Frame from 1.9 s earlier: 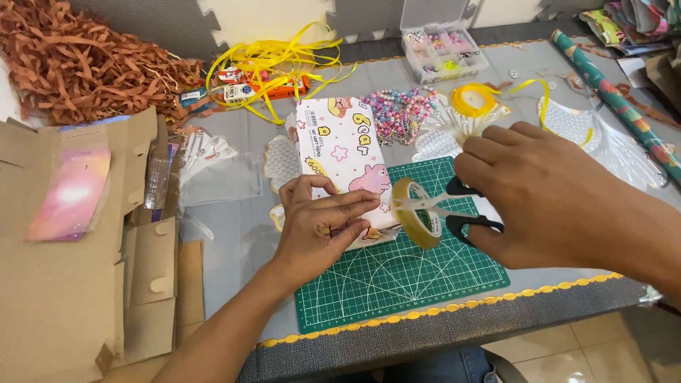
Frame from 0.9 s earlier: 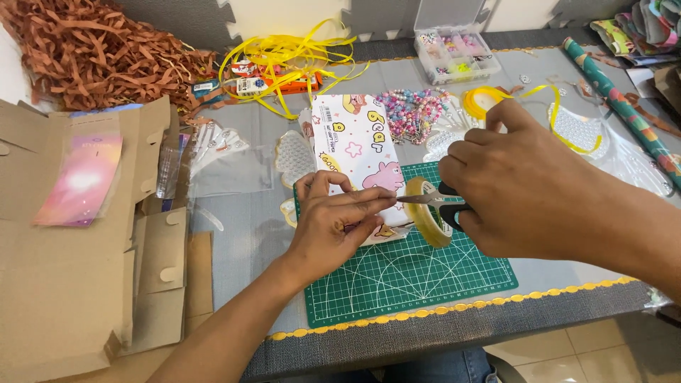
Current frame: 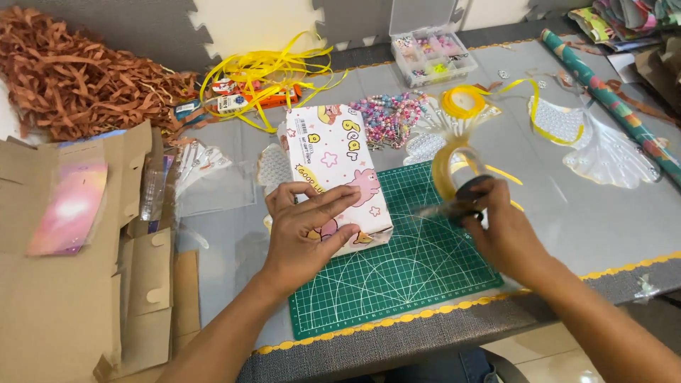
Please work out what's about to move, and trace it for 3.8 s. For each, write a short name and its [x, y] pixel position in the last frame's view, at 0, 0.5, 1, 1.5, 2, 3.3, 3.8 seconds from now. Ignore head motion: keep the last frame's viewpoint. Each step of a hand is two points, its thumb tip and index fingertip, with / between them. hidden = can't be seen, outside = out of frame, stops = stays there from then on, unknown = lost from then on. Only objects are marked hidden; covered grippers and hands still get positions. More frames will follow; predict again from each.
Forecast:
black-handled scissors: [452, 209] [475, 175] [474, 190] stops
roll of clear yellowish tape: [460, 174] [497, 158] [507, 164] stops
left hand: [355, 225]/[357, 196] [355, 229]/[350, 191] [355, 228]/[351, 195] [356, 229]/[354, 198] [358, 229]/[361, 215] [350, 224]/[324, 184] [350, 223]/[323, 188]
right hand: [464, 216]/[475, 190] [484, 191]/[493, 166] [388, 198]/[382, 189] [362, 193]/[366, 194] [376, 210]/[374, 210] [357, 221]/[360, 220] [361, 223]/[363, 226]

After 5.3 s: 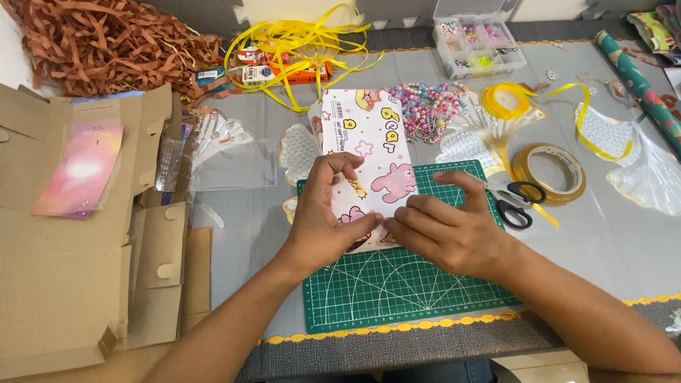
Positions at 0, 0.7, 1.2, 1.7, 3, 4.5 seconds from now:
box wrapped in white cartoon bear paper: [368, 165] [369, 165] [372, 171] [366, 167] [364, 217] [358, 207]
left hand: [378, 217]/[352, 182] [376, 217]/[352, 181] [347, 188]/[316, 155] [403, 226]/[358, 113] [350, 213]/[288, 151] [331, 278]/[305, 238]
right hand: [389, 223]/[394, 228] [434, 226]/[396, 217] [432, 164]/[425, 131] [397, 211]/[393, 191] [408, 211]/[388, 168] [387, 240]/[364, 198]

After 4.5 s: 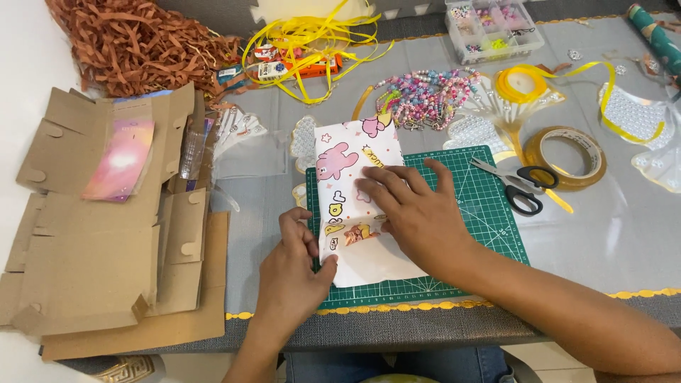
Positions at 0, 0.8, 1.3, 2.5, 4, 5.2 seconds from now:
box wrapped in white cartoon bear paper: [359, 191] [359, 183] [365, 186] [356, 176] stops
left hand: [333, 259]/[309, 220] [400, 278]/[374, 233] [340, 243]/[311, 224] [340, 257]/[332, 264] [353, 223]/[357, 170] [365, 226]/[332, 160]
right hand: [388, 224]/[362, 182] [381, 219]/[362, 193] [382, 256]/[345, 235] [369, 250]/[338, 229] [360, 259]/[360, 256] [376, 273]/[365, 248]

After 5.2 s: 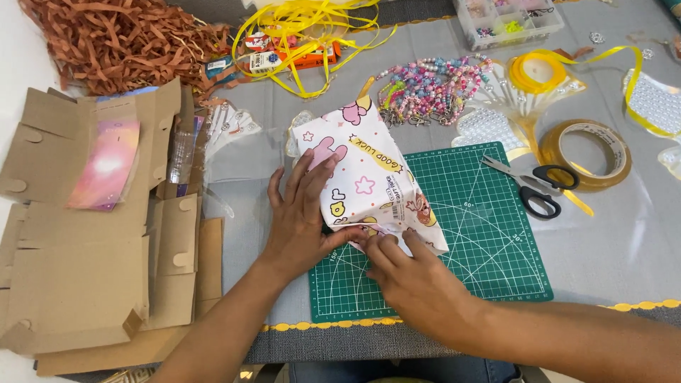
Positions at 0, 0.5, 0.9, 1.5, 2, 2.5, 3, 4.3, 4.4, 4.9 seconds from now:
left hand: [368, 234]/[330, 166] [357, 228]/[311, 160] [358, 229]/[296, 161] [365, 247]/[375, 244] [383, 232]/[390, 202] [390, 205]/[400, 193] [388, 190]/[405, 200] [393, 196]/[383, 190] [360, 249]/[349, 251] [382, 294]/[364, 236]
right hand: [380, 283]/[368, 256] [379, 293]/[367, 279] [396, 283]/[406, 278] [444, 176]/[426, 172] [416, 194]/[419, 185] [406, 234]/[415, 214] [402, 219]/[424, 214] [430, 193]/[432, 194] [430, 192]/[423, 181] [415, 219]/[396, 217]

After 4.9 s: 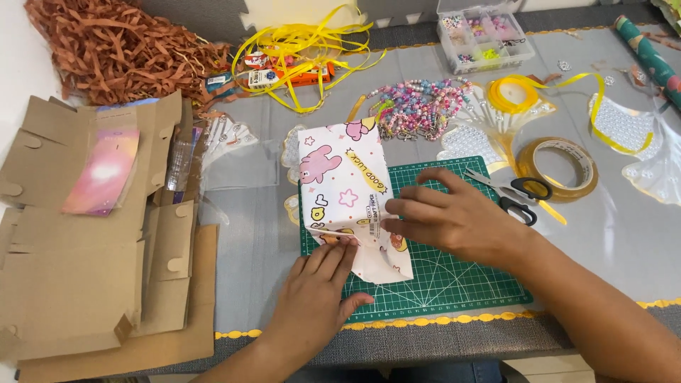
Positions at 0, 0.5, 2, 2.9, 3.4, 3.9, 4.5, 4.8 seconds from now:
left hand: [371, 299]/[354, 242] [366, 289]/[361, 256] [373, 306]/[360, 260] [369, 285]/[368, 249] [373, 292]/[380, 244] [370, 283]/[381, 246] [363, 295]/[363, 261] [359, 282]/[355, 265]
right hand: [402, 224]/[384, 221] [393, 234]/[382, 238] [370, 256]/[356, 243] [383, 241]/[370, 234] [374, 219]/[367, 196] [375, 231]/[378, 173] [380, 255]/[370, 252] [375, 256]/[369, 248]

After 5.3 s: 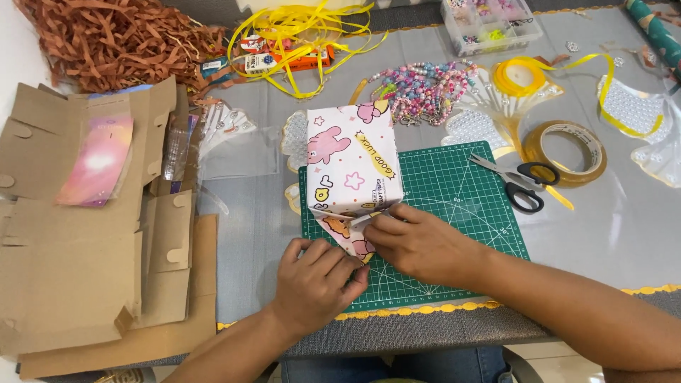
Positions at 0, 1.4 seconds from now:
left hand: [366, 258]/[354, 264] [352, 282]/[370, 257]

